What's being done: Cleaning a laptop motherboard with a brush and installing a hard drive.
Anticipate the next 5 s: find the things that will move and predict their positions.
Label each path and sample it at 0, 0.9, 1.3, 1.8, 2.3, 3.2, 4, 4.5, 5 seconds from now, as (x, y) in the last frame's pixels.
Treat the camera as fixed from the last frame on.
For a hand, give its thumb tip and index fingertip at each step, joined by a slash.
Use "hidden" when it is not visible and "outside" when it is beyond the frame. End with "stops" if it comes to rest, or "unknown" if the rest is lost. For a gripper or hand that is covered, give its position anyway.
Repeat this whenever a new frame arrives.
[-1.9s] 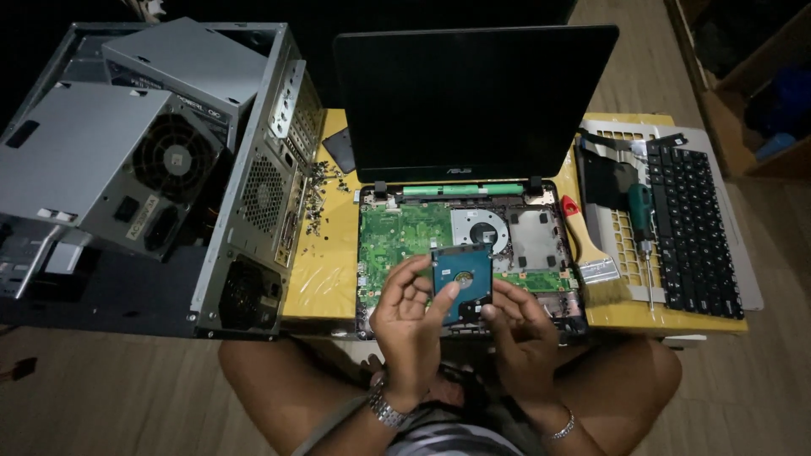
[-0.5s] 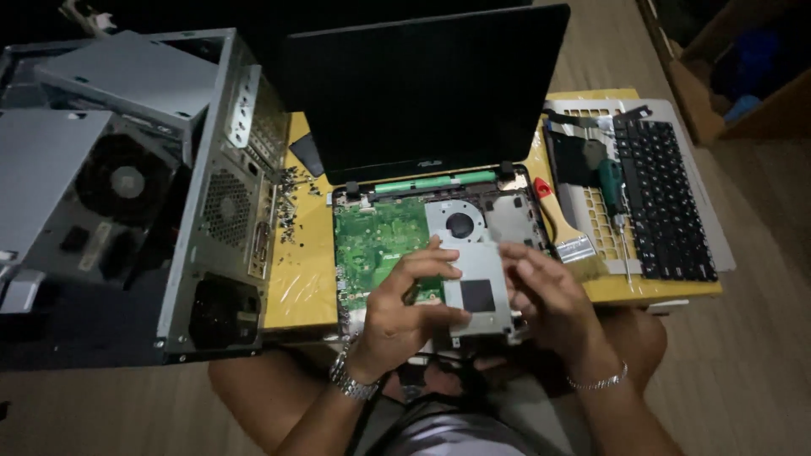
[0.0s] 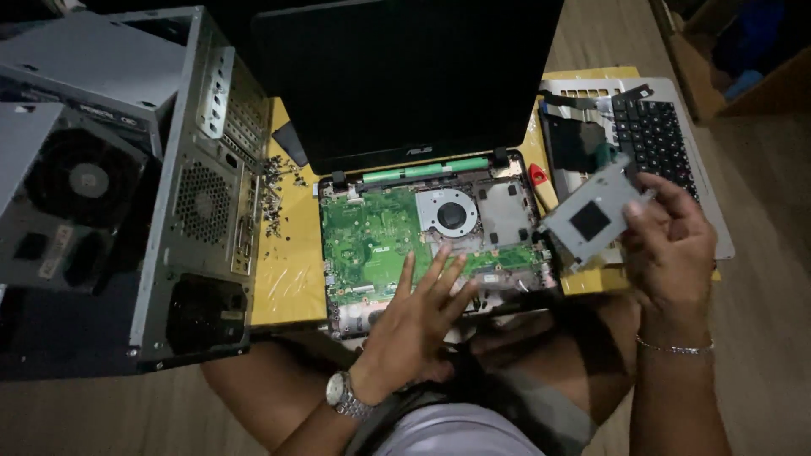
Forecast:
hard drive in metal caddy: (593, 217) (569, 218) (509, 209) (503, 215) (507, 212) (512, 215) (505, 220) (507, 220) (514, 214)
left hand: (449, 361)/(480, 281) (464, 338)/(466, 291) (470, 287)/(466, 250) (484, 284)/(479, 228) (485, 281)/(481, 230) (488, 282)/(488, 238) (489, 281)/(501, 243) (488, 283)/(498, 247) (492, 291)/(499, 236)
right hand: (628, 210)/(639, 180) (596, 212)/(598, 180) (526, 191)/(515, 169) (510, 199)/(497, 187) (507, 202)/(494, 187) (505, 202)/(496, 192) (486, 212)/(488, 198) (502, 208)/(501, 197) (539, 218)/(553, 194)

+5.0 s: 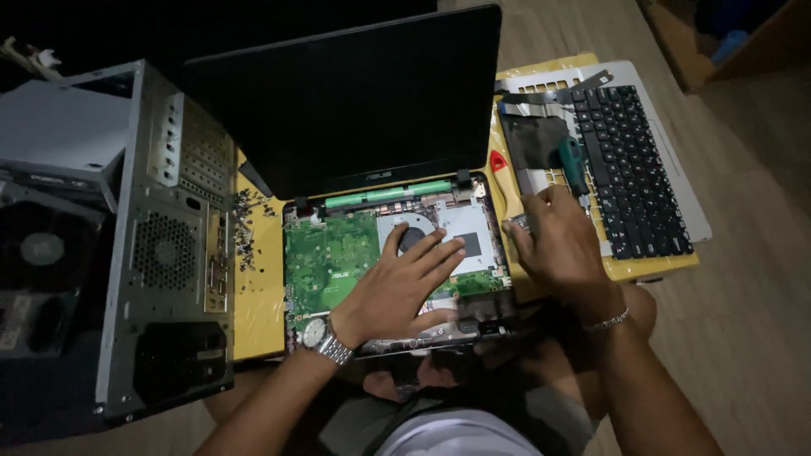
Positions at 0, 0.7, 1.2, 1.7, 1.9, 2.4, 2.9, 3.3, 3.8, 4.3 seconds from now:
left hand: (459, 313)/(463, 255) (470, 320)/(473, 241) (469, 328)/(472, 241) (468, 329)/(464, 239) (442, 312)/(425, 241) (439, 366)/(418, 298) (449, 357)/(427, 292) (464, 352)/(438, 284) stops
right hand: (510, 229)/(522, 203) (509, 235)/(530, 210) (509, 236)/(532, 212) (511, 239)/(532, 213) (523, 243)/(537, 215) (536, 284)/(526, 265) (519, 308)/(510, 283) (471, 271)/(454, 230) (429, 238)/(432, 209) (434, 224)/(433, 203)

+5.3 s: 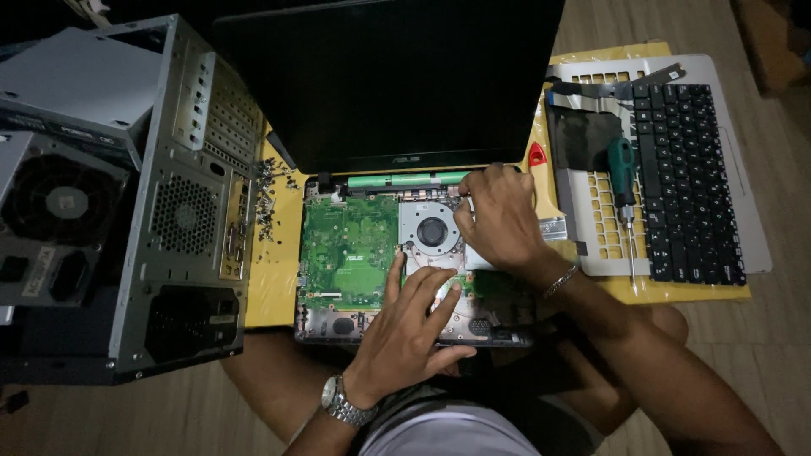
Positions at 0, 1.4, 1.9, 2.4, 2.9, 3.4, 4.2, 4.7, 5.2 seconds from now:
left hand: (477, 349)/(463, 287) (477, 348)/(462, 291) (476, 346)/(459, 288) (473, 346)/(461, 287) (477, 345)/(472, 269) stops
right hand: (465, 205)/(466, 190) (464, 204)/(465, 188) (455, 206)/(465, 186) (480, 206)/(473, 191) (491, 211)/(491, 198) (484, 206)/(489, 197) (479, 204)/(484, 197) (476, 228)/(482, 196) (471, 228)/(481, 196)

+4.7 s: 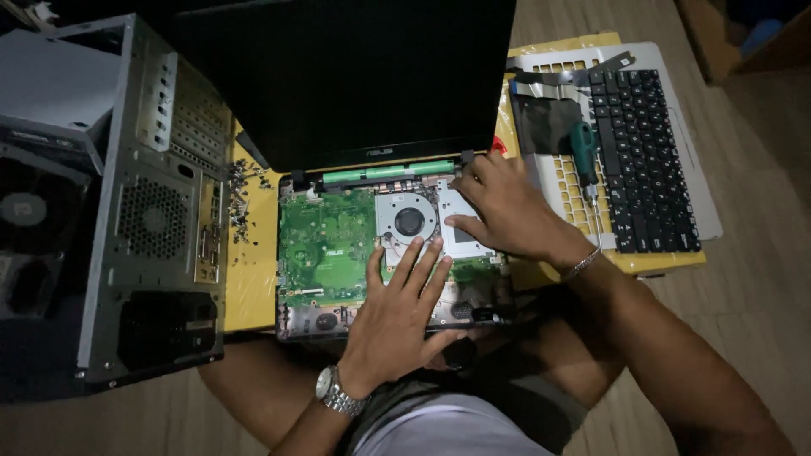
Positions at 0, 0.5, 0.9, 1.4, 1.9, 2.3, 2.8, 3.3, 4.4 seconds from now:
wooden paintbrush with red tip: (501, 148) (501, 148) (501, 148) (501, 148) (501, 148) (499, 206) (540, 188) (463, 213) (494, 240)
left hand: (461, 330)/(446, 255) (464, 331)/(446, 256) (467, 332)/(447, 257) (464, 330)/(447, 260) (443, 335)/(414, 258) (393, 351)/(354, 263) (467, 348)/(446, 258) (456, 326)/(442, 251) (402, 333)/(354, 250)
right hand: (452, 217)/(456, 186) (447, 217)/(455, 186) (450, 218)/(459, 189) (449, 220)/(455, 190) (502, 242)/(502, 215) (521, 247)/(538, 207) (562, 230)/(578, 197) (485, 227)/(484, 213) (513, 250)/(502, 235)

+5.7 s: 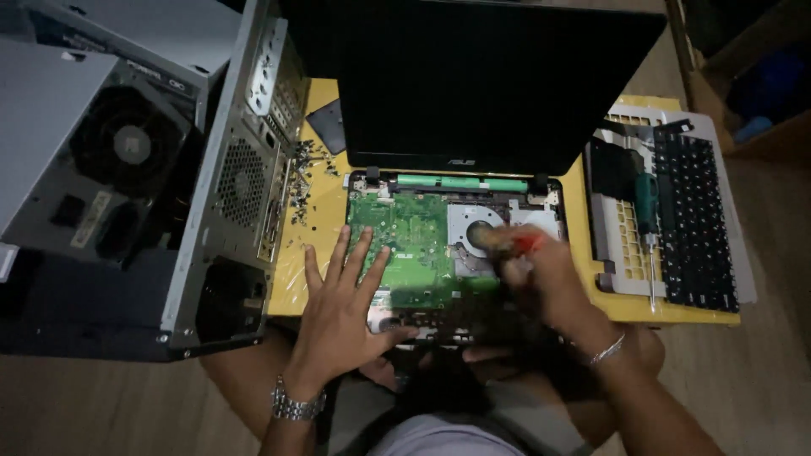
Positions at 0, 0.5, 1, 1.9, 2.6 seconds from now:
wooden paintbrush with red tip: (504, 239) (471, 316) (473, 246) (569, 307) (555, 324)
left hand: (422, 331)/(386, 247) (416, 351)/(383, 244) (411, 344)/(384, 245) (370, 225)/(329, 173) (348, 93)/(345, 129)
right hand: (498, 261)/(487, 253) (467, 342)/(457, 309) (468, 273)/(449, 258) (536, 331)/(544, 337) (530, 335)/(533, 353)

